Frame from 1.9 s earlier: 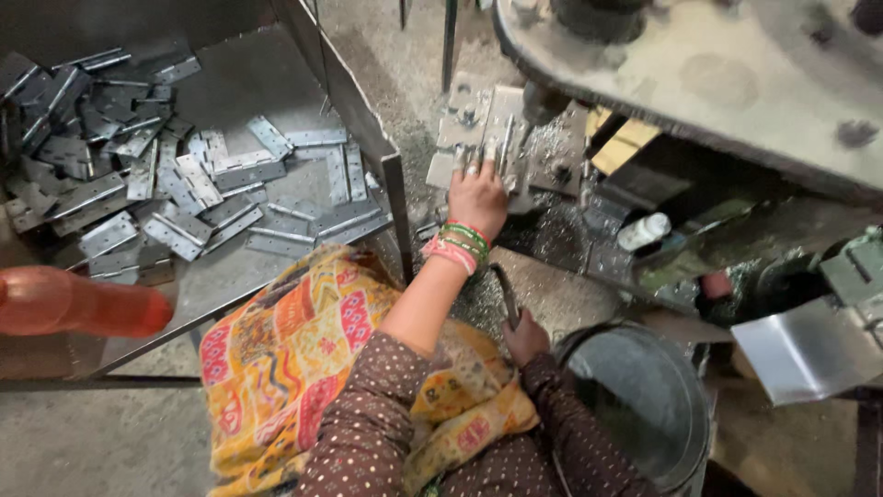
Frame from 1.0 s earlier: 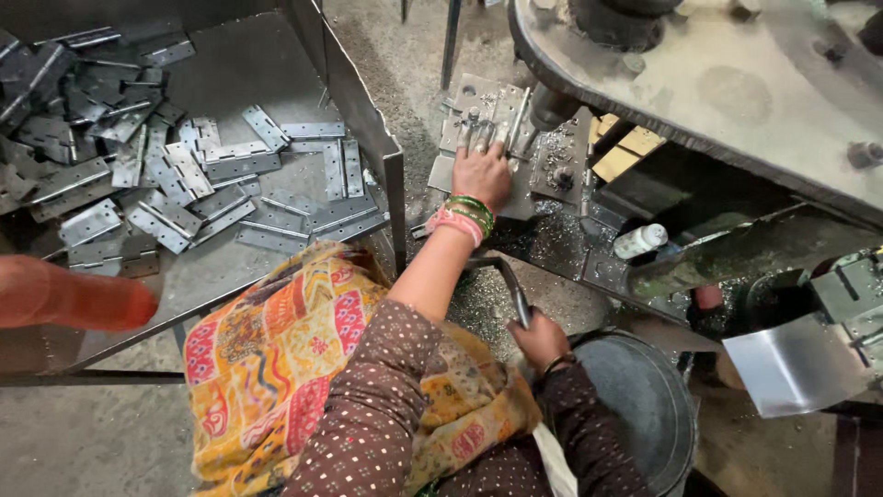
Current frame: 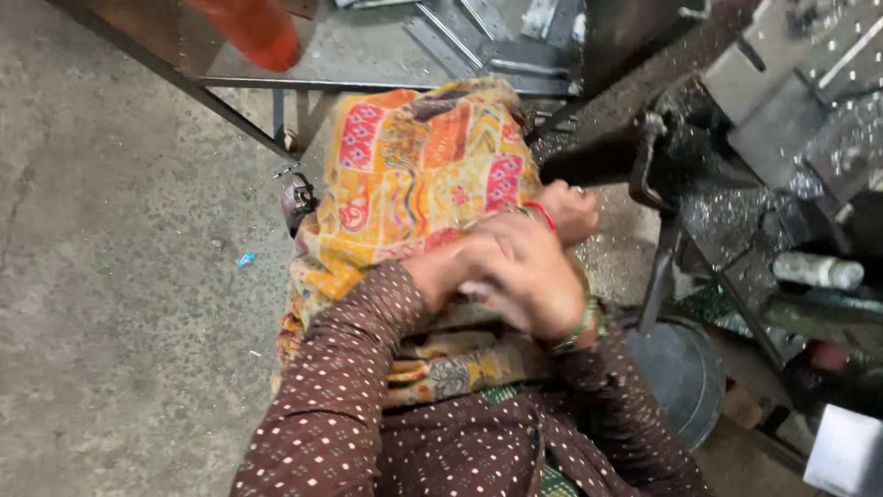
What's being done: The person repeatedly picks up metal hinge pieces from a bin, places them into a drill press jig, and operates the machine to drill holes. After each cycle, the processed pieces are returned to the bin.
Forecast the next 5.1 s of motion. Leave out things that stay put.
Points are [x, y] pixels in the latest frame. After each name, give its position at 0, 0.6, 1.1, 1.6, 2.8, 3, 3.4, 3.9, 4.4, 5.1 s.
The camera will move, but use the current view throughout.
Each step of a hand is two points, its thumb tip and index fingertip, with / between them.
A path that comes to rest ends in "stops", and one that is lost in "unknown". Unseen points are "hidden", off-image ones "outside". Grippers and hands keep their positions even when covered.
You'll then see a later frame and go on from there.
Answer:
steel hinge: outside outside outside outside [778, 131] stops
left hand: [585, 225]/[576, 222] outside outside [613, 88]/[638, 50] [611, 180]/[646, 133] [515, 129]/[519, 83] [464, 107]/[459, 72] [438, 89]/[435, 66] [399, 79]/[403, 58] [411, 110]/[408, 94]
right hand: [467, 286]/[465, 255] [449, 250]/[444, 235] [439, 232]/[439, 217] [567, 266]/[577, 247] [620, 281]/[651, 263] [568, 326]/[595, 298] [582, 424]/[589, 404] [544, 489]/[553, 461] outside [576, 459]/[586, 446]

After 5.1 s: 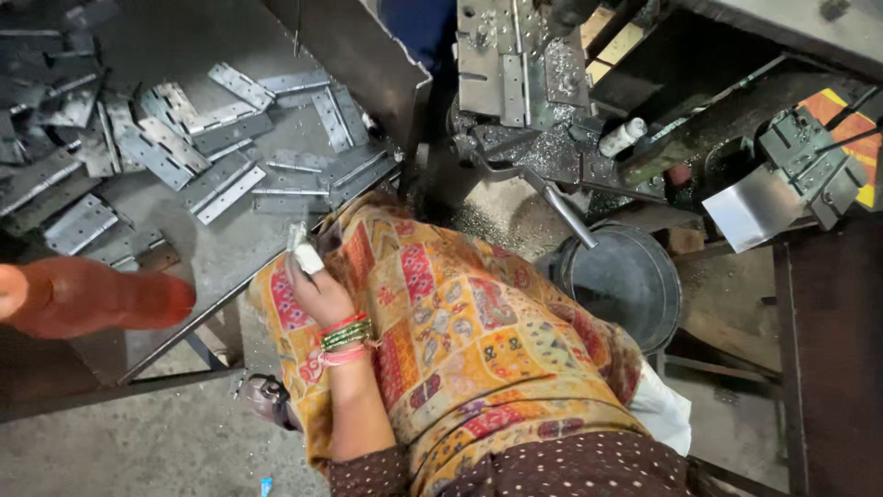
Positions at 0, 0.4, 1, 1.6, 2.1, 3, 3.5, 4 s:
steel hinge: [521, 90] [521, 90] [510, 87] [508, 83] [503, 67] [504, 43] [501, 34] [532, 126]
metal drill press lever: [566, 213] [566, 213] [541, 199] [520, 217] [522, 218] [535, 205] [524, 214] [537, 203]
left hand: [305, 258]/[292, 250] [297, 247]/[279, 233] [501, 130]/[492, 116] [496, 138]/[487, 132] [492, 116]/[485, 111] [492, 99]/[492, 95] [487, 84]/[486, 85] [511, 156]/[511, 139]
right hand: [628, 377]/[625, 362] [611, 368]/[606, 354] [515, 233]/[533, 223] [497, 240]/[510, 232] [502, 243]/[513, 232] [514, 242]/[524, 238] [505, 245]/[516, 234] [512, 236]/[528, 234]

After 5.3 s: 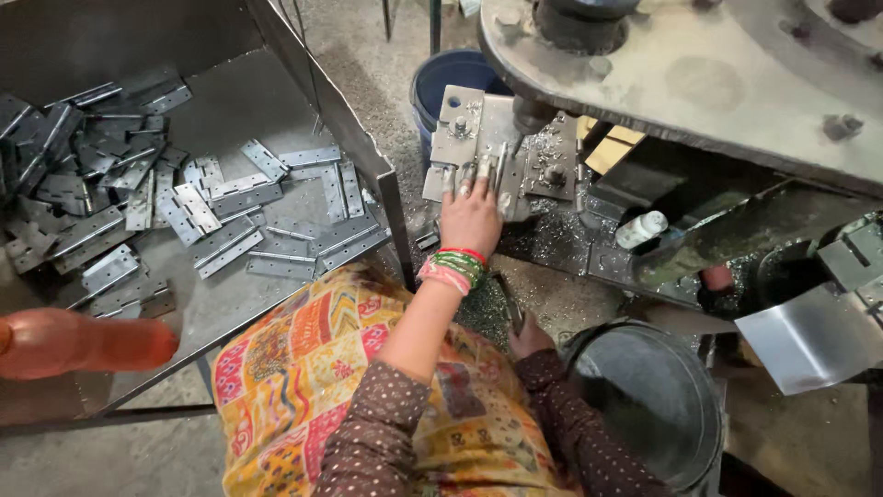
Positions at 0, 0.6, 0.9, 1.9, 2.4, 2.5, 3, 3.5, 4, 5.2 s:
steel hinge: [498, 171] [495, 155] [500, 137] [501, 118] stops
steel hinge: [228, 247] [228, 247] [228, 247] [228, 247] [232, 245] [242, 244] [288, 241] [470, 177] [471, 184] [458, 176]
metal drill press lever: [509, 304] [510, 305] [523, 301] [529, 296] [582, 291] [584, 290] [560, 300] [528, 294] stops
left hand: [491, 207]/[488, 191] [491, 204]/[488, 201] [500, 189]/[497, 188] [475, 193]/[478, 183] [267, 261]/[235, 230] [255, 260]/[243, 235] [286, 243]/[282, 236] [471, 216]/[476, 170] [459, 217]/[470, 190] [464, 224]/[471, 197]
right hand: [506, 325]/[524, 306] [505, 322]/[521, 308] [518, 327]/[535, 320] [522, 317]/[536, 306] [574, 320]/[599, 325] [577, 321]/[601, 328] [550, 322]/[575, 322] [522, 319]/[544, 316] stops

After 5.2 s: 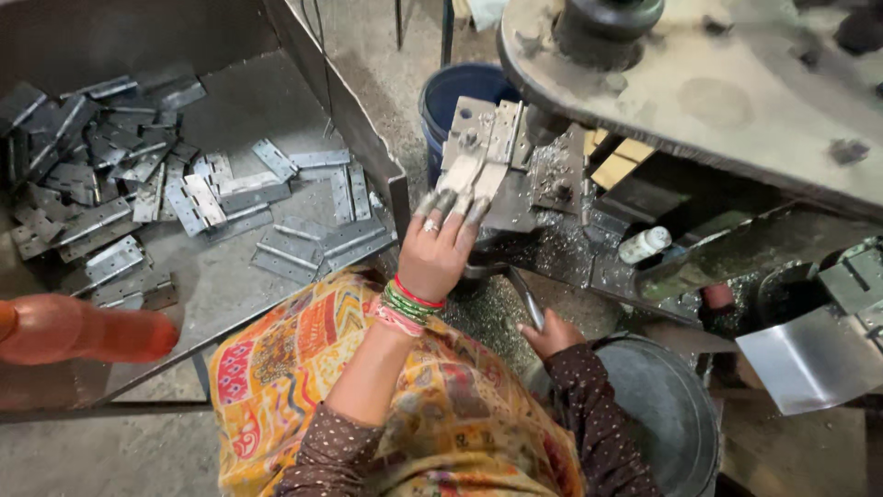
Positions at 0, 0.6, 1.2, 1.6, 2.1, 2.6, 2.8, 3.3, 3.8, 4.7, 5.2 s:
steel hinge: [472, 181] [478, 195] [507, 183] [506, 180] [507, 180] [506, 165] [506, 164] [514, 143] [509, 136] [507, 226] [478, 187]
metal drill press lever: [528, 301] [530, 299] [531, 298] [519, 311] [515, 311] [526, 311] [512, 312] [514, 314] [522, 316] [527, 300] [528, 299]
left hand: [471, 230]/[480, 203] [469, 247]/[462, 209] [506, 225]/[499, 214] [502, 225]/[498, 216] [503, 221]/[498, 213] [501, 208]/[499, 206] [501, 211]/[497, 207] [505, 193]/[504, 187] [501, 178]/[501, 178] [494, 252]/[496, 233] [512, 198]/[507, 181]
right hand: [519, 328]/[543, 331] [524, 322]/[547, 319] [525, 325]/[548, 322] [514, 330]/[529, 324] [509, 329]/[528, 314] [518, 334]/[536, 323] [505, 330]/[525, 317] [509, 334]/[528, 322] [513, 335]/[529, 334] [521, 318]/[544, 310] [520, 322]/[542, 316]

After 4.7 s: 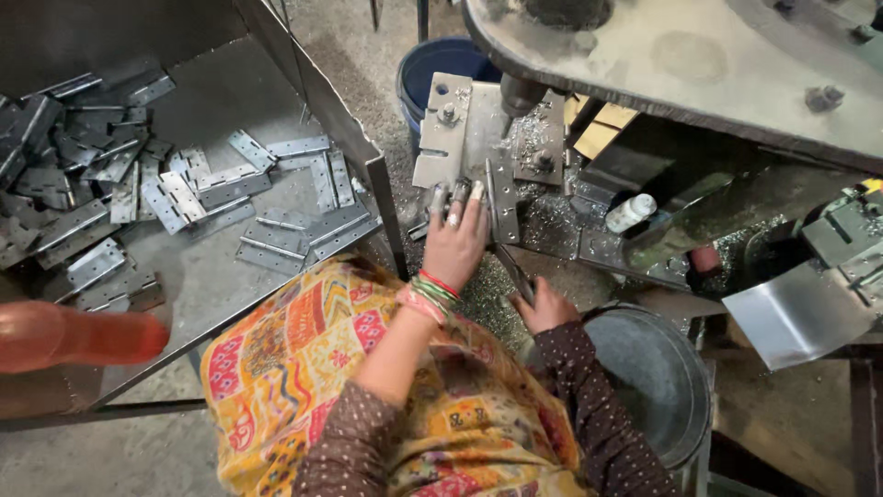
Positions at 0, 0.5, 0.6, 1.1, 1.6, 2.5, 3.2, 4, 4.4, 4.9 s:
steel hinge: [490, 202] [459, 164] [472, 156] [490, 163] [489, 152] [491, 122] [490, 106] stops
steel hinge: [174, 202] [174, 202] [174, 202] [174, 202] [174, 202] [174, 202] [174, 202] [174, 202] [174, 202] [182, 186]
metal drill press lever: [517, 276] [519, 276] [520, 278] [519, 277] [510, 283] [505, 290] [509, 293] [556, 265] [568, 268] [614, 294]
left hand: [480, 229]/[480, 210] [495, 174]/[489, 157] [479, 176]/[471, 154] [493, 204]/[486, 194] [483, 192]/[480, 183] [492, 173]/[489, 168] [494, 159]/[491, 160] [349, 241]/[334, 224] [287, 213]/[256, 202] [231, 208]/[181, 207]
right hand: [512, 295]/[535, 285] [512, 298]/[534, 292] [513, 298]/[534, 290] [514, 301]/[536, 293] [507, 306]/[519, 295] [501, 309]/[520, 294] [503, 307]/[521, 293] [549, 293]/[575, 283] [557, 294]/[583, 277] [594, 311]/[611, 293]

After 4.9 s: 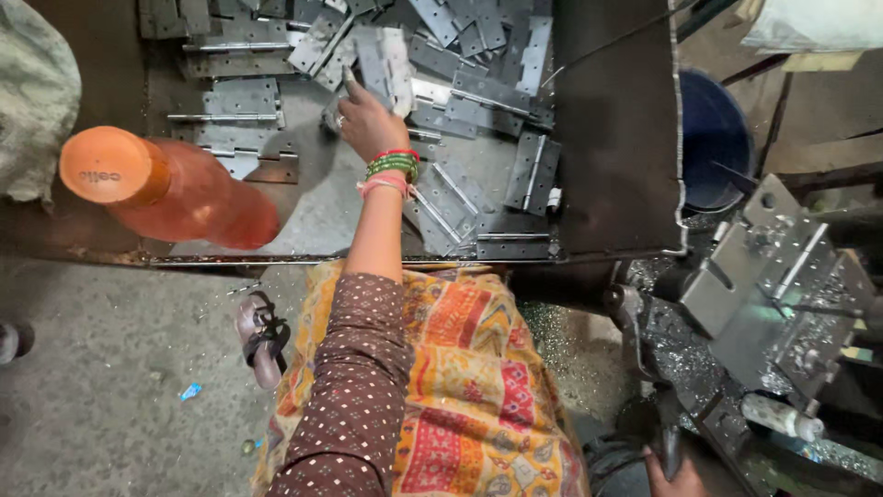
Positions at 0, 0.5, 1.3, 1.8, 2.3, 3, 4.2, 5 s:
steel hinge: [384, 69] [422, 86] [794, 350] [759, 358] [781, 337] [780, 305] [810, 272] [865, 389]
metal drill press lever: [669, 439] [661, 427] [602, 371] [605, 367] [575, 365] [576, 363] [575, 368] [602, 368]
left hand: [390, 107]/[344, 72] [401, 102]/[393, 79] [657, 333]/[688, 318] [660, 339]/[669, 312] [670, 317]/[673, 293] [671, 296]/[668, 285] [697, 263]/[694, 254] [739, 335]/[760, 322]
right hand: [641, 440]/[663, 432] [634, 433]/[657, 435] [584, 395]/[603, 399] [583, 388]/[608, 397] [561, 381]/[583, 375] [560, 381]/[579, 377] [561, 384]/[578, 379] [580, 390]/[600, 396]

